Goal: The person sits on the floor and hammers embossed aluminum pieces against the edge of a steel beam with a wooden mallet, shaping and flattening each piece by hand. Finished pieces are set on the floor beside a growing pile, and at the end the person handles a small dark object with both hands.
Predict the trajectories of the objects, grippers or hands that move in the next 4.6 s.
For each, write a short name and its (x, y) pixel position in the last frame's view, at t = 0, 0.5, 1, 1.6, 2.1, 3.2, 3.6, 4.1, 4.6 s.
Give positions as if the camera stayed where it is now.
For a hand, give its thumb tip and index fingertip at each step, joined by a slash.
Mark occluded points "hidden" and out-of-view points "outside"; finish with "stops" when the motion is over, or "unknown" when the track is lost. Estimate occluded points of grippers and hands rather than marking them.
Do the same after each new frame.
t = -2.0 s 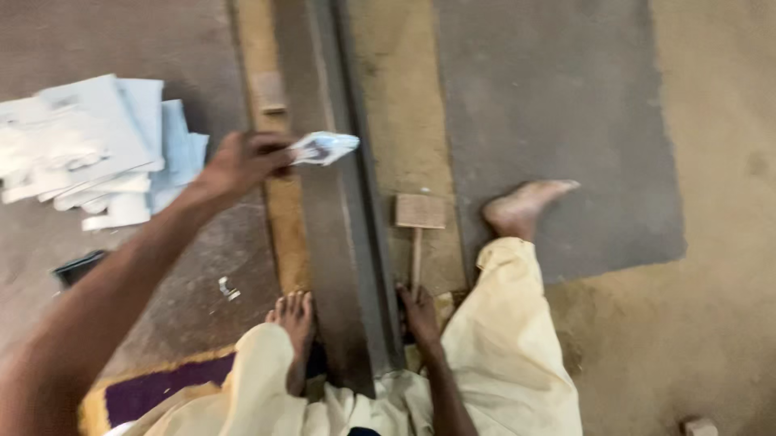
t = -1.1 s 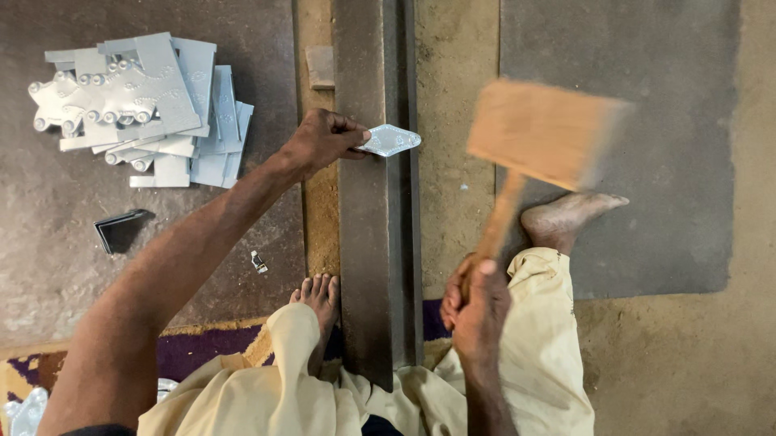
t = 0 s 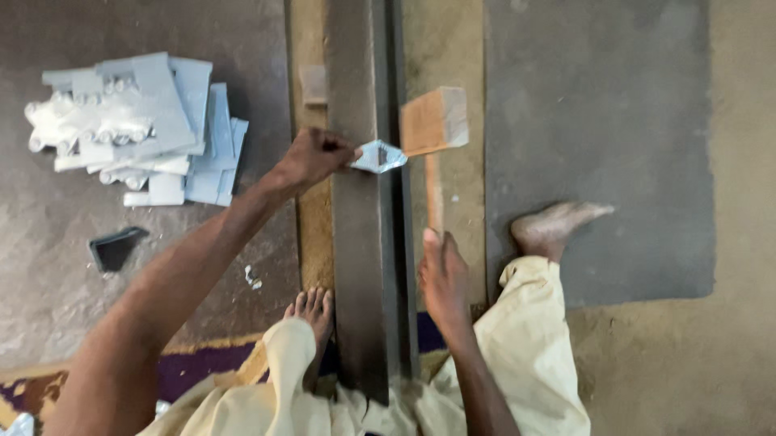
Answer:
wooden mallet: (434, 136) (505, 125) (428, 166) (439, 170) (477, 149) (461, 221) (468, 234) (458, 227) (458, 227)
diamond-shaped embossed aluminum plates: (378, 156) (379, 156) (374, 159) (381, 160) (375, 163) (427, 129) stops
left hand: (354, 154)/(352, 154) (357, 156)/(356, 158) (358, 156)/(354, 164) (377, 158)/(358, 171) (370, 161)/(358, 165) (384, 149)/(380, 142) (414, 149)/(412, 140) (410, 189)/(409, 182) (415, 191)/(416, 184)
right hand: (433, 232)/(427, 252) (469, 252)/(455, 277) (423, 259)/(419, 282) (443, 243)/(433, 273) (459, 231)/(445, 258) (439, 296)/(430, 314) (455, 294)/(448, 318) (456, 117)/(474, 103) (450, 122)/(464, 115)

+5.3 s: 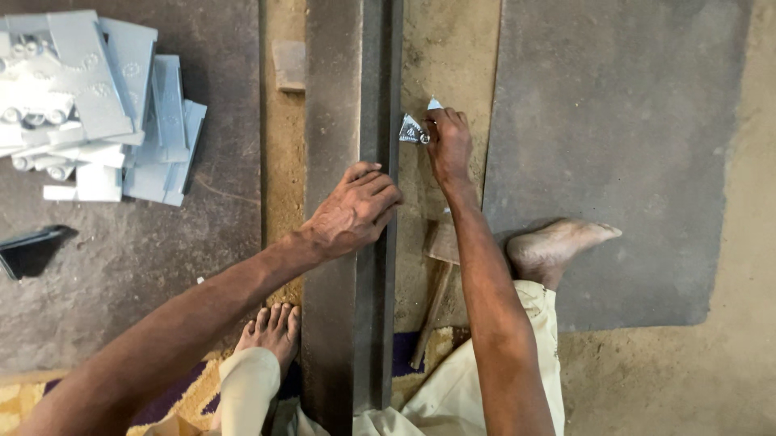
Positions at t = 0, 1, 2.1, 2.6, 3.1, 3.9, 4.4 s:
wooden mallet: (444, 248) (444, 248) (455, 251) (582, 209) (414, 183) (456, 167) (592, 211)
diamond-shaped embossed aluminum plates: (415, 130) (407, 125) (360, 184) (363, 183) (354, 187) (346, 190) (358, 187)
left hand: (392, 209)/(395, 202) (392, 208)/(394, 201) (338, 178)/(332, 179) (349, 174)/(340, 182) (348, 174)/(339, 184) (338, 178)/(336, 182) (350, 182)/(341, 188)
right hand: (430, 123)/(426, 112) (404, 127)/(404, 107) (425, 308)/(439, 311) (505, 311)/(468, 318) (417, 283)/(404, 307) (432, 299)/(438, 314) (470, 294)/(437, 306)

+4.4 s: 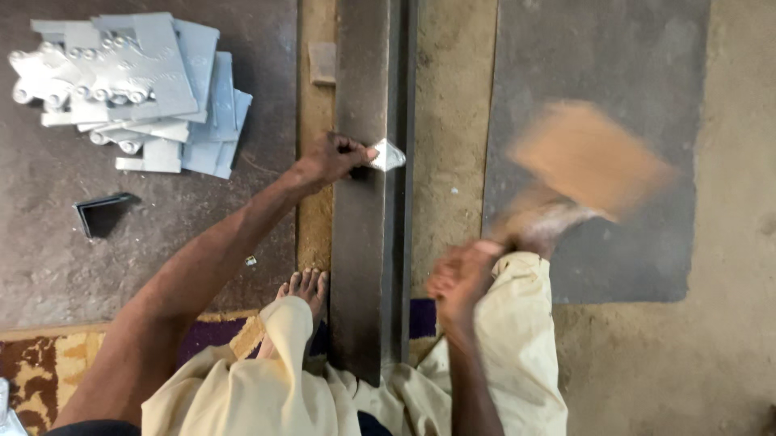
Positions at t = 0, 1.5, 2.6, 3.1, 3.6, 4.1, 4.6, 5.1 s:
wooden mallet: (582, 170) (456, 227) (458, 227) outside (454, 229) (454, 231) (446, 237) (446, 237)
diamond-shaped embossed aluminum plates: (387, 155) (201, 187) hidden hidden hidden hidden hidden hidden
diamond-shaped embossed aluminum plates: hidden outside outside outside (70, 303) (230, 215) (294, 238) (325, 245)
diamond-shaped embossed aluminum plates: hidden hidden hidden (32, 422) (95, 336) (146, 294) (217, 236) (217, 236)
left hand: (379, 152)/(369, 160) (150, 233)/(138, 232) (30, 235)/(19, 211) (42, 394)/outside (105, 306)/(66, 292) (241, 222)/(225, 200) (299, 240)/(290, 197) (322, 245)/(322, 222)
right hand: (482, 247)/(453, 259) (432, 289)/(432, 306) (429, 282)/(429, 294) outside (431, 293)/(431, 309) (427, 291)/(427, 308) (344, 267)/(367, 227) (327, 279)/(327, 235)

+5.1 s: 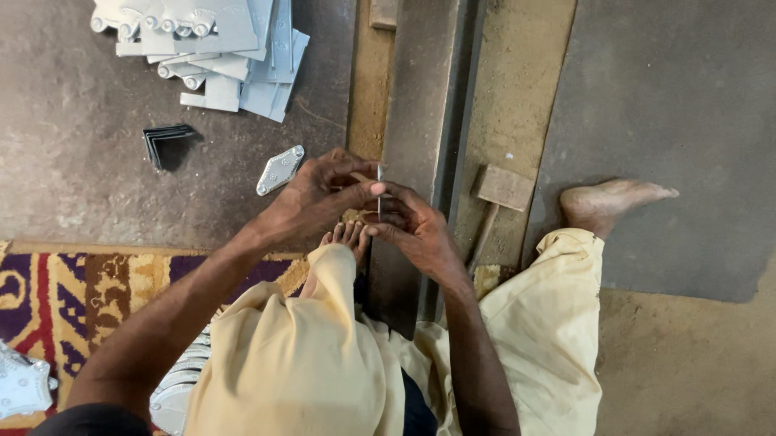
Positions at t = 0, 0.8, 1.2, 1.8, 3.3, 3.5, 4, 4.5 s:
wooden mallet: (501, 195) (501, 195) (501, 195) (501, 195) (501, 196) (500, 197) (538, 170) (534, 136)
diamond-shaped embossed aluminum plates: (380, 190) (384, 189) (383, 192) (364, 200) (454, 103) stops
diamond-shaped embossed aluminum plates: hidden hidden hidden (391, 184) (350, 147) stops
left hand: (376, 190)/(375, 170) (377, 184)/(379, 174) (378, 186)/(378, 176) (356, 178)/(364, 162) (422, 95)/(422, 95) stops
right hand: (374, 227)/(377, 184) (380, 220)/(374, 191) (379, 222)/(372, 194) (382, 214)/(383, 188) (471, 250)/(484, 255) (465, 251)/(485, 256) (512, 241)/(490, 255) (491, 218)/(474, 232)

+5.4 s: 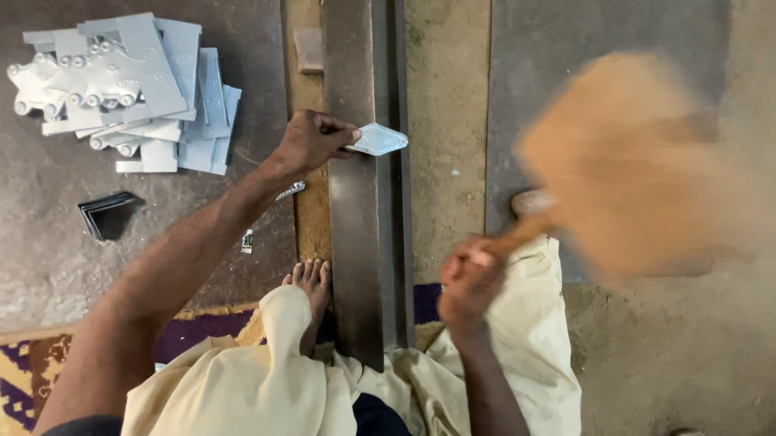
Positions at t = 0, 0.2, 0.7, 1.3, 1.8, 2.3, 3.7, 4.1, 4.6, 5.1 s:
wooden mallet: (630, 176) (474, 120) (512, 132) (620, 149) (554, 153) (432, 153) (506, 142) (450, 166) (454, 213) (452, 213)
diamond-shaped embossed aluminum plates: (377, 139) (377, 139) (380, 142) (377, 144) (377, 145) (374, 145) (379, 142) (373, 154) (150, 253) (144, 270)
left hand: (356, 134)/(355, 135) (352, 132)/(350, 133) (362, 136)/(354, 144) (365, 147)/(355, 152) (371, 145)/(357, 153) (365, 147)/(353, 156) (363, 144)/(354, 148) (358, 153)/(353, 155) (170, 265)/(157, 261) (125, 260)/(127, 253)
right hand: (472, 245)/(460, 249) (449, 232)/(440, 253) (476, 239)/(459, 256) (514, 241)/(483, 248) (461, 237)/(444, 250) (414, 236)/(412, 269) (460, 243)/(443, 268) (436, 238)/(427, 264) (432, 273)/(430, 296) (433, 275)/(431, 297)

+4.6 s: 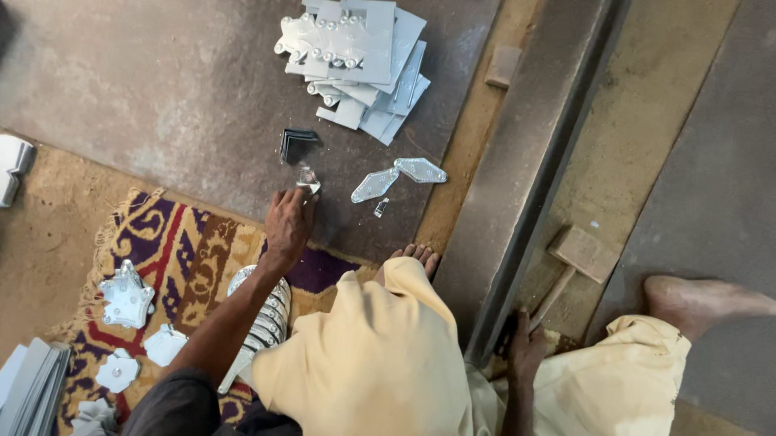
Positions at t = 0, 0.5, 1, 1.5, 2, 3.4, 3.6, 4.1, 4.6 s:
wooden mallet: (580, 259) (577, 258) (578, 259) (577, 257) (583, 262) (583, 262) (596, 264) stops
diamond-shaped embossed aluminum plates: (308, 182) (297, 193) hidden hidden hidden hidden hidden hidden hidden
diamond-shaped embossed aluminum plates: (420, 171) (420, 171) (420, 171) (426, 170) (424, 168) (508, 162) (522, 192) (536, 252) (532, 251)
left hand: (316, 197)/(310, 190) (288, 180)/(292, 175) (274, 124)/(276, 106) (418, 181)/(420, 146) (413, 178)/(418, 145) (499, 172)/(496, 150) (504, 196)/(502, 179) (516, 238)/(523, 215) (500, 233)/(508, 226)
right hand: (524, 309)/(512, 329) (525, 311)/(513, 330) (524, 311)/(515, 330) (520, 312)/(513, 330) (519, 313)/(515, 330) (512, 316)/(508, 328) (533, 309)/(558, 308) (512, 271)/(552, 238) (522, 272)/(543, 250)

